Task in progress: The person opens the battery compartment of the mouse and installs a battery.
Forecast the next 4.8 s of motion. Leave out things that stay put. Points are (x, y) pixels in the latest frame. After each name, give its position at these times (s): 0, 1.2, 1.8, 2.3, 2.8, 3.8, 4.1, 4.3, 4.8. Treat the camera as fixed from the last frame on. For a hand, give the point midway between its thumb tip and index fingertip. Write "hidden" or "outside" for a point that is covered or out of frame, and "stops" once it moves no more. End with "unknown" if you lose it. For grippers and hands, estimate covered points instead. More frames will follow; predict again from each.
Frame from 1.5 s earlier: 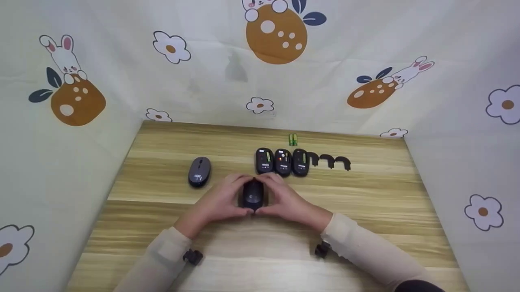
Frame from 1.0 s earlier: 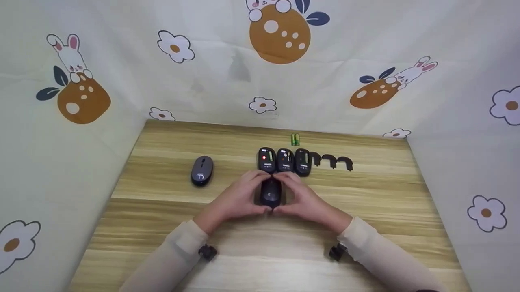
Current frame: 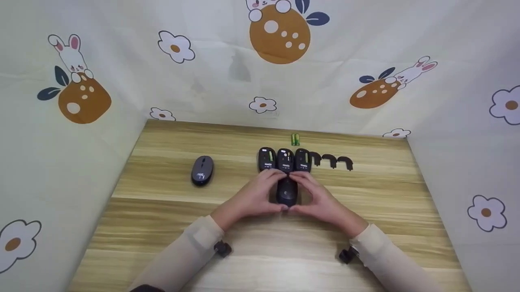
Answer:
right hand: (286, 194) (293, 187) (291, 185) stops

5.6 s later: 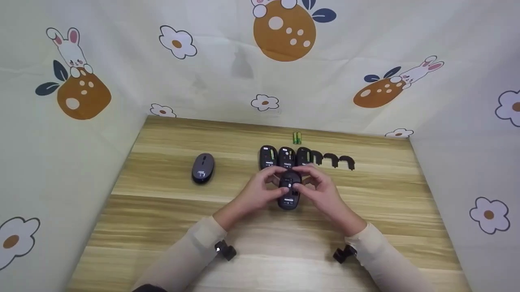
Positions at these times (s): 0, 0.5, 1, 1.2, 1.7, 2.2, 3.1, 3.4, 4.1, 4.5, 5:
black battery cover: (292, 177) (297, 171) (303, 167) (304, 167) (314, 165) (331, 161) (362, 158) (366, 158) (365, 160) stops
right hand: (290, 180) (295, 175) (301, 170) (303, 170) (312, 167) (329, 165) (362, 160) (365, 161) (363, 162) stops

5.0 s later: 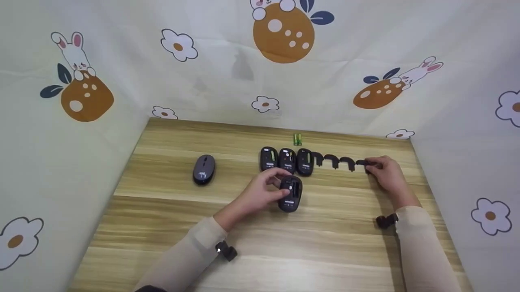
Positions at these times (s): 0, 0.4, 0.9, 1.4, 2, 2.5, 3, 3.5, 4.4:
right hand: (364, 166) (363, 165) (358, 155) (334, 146) (311, 139) (300, 138) (296, 139) (296, 140) (302, 138)

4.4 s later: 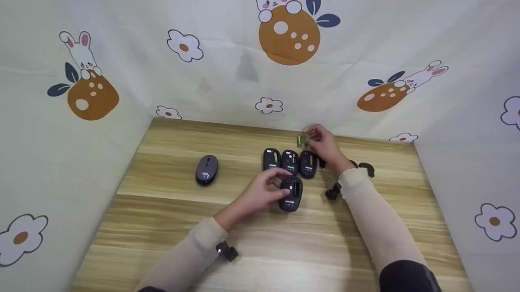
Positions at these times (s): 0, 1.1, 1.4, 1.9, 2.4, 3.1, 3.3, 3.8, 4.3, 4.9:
green AA battery: (308, 140) (309, 147) (308, 151) (308, 159) (300, 172) (297, 178) (297, 180) (297, 185) stops
right hand: (305, 140) (308, 147) (308, 149) (307, 157) (299, 170) (294, 178) stops

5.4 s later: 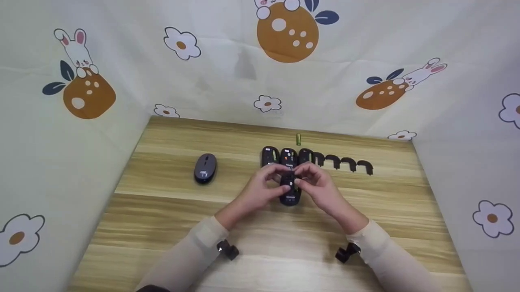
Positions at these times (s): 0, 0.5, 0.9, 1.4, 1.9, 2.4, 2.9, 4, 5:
black wireless mouse: (290, 188) (291, 189) (290, 189) (287, 187) (287, 182) (280, 179) (268, 173) (251, 161) (248, 158)
green AA battery: (297, 184) (297, 185) (295, 183) (293, 181) (292, 178) (285, 174) (273, 168) (256, 156) (254, 154)
left hand: (288, 182) (288, 182) (287, 180) (283, 177) (280, 178) (273, 181) (261, 175) (245, 164) (245, 161)
right hand: (293, 181) (293, 181) (291, 183) (287, 191) (285, 186) (279, 182) (268, 176) (251, 163) (248, 162)

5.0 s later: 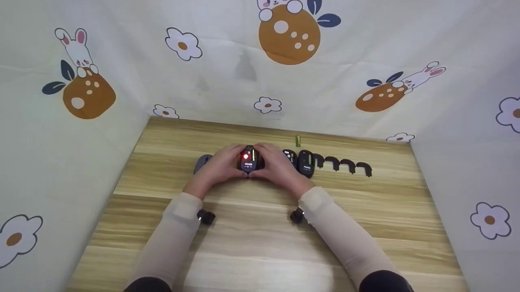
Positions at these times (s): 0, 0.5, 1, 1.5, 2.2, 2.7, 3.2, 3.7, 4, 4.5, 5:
gray mouse with white logo: (202, 165) (202, 165) (202, 165) (202, 165) (202, 165) (202, 165) (202, 165) (205, 169) (204, 168) (206, 168) (215, 163)
left hand: (244, 162) (246, 164) (246, 166) (246, 163) (233, 160) (213, 161) (199, 163) (198, 170) (199, 172) (200, 172) (209, 167)
right hand: (248, 163) (247, 165) (247, 166) (248, 164) (245, 163) (230, 168) (210, 171) (203, 171) (204, 172) (202, 172) (211, 167)

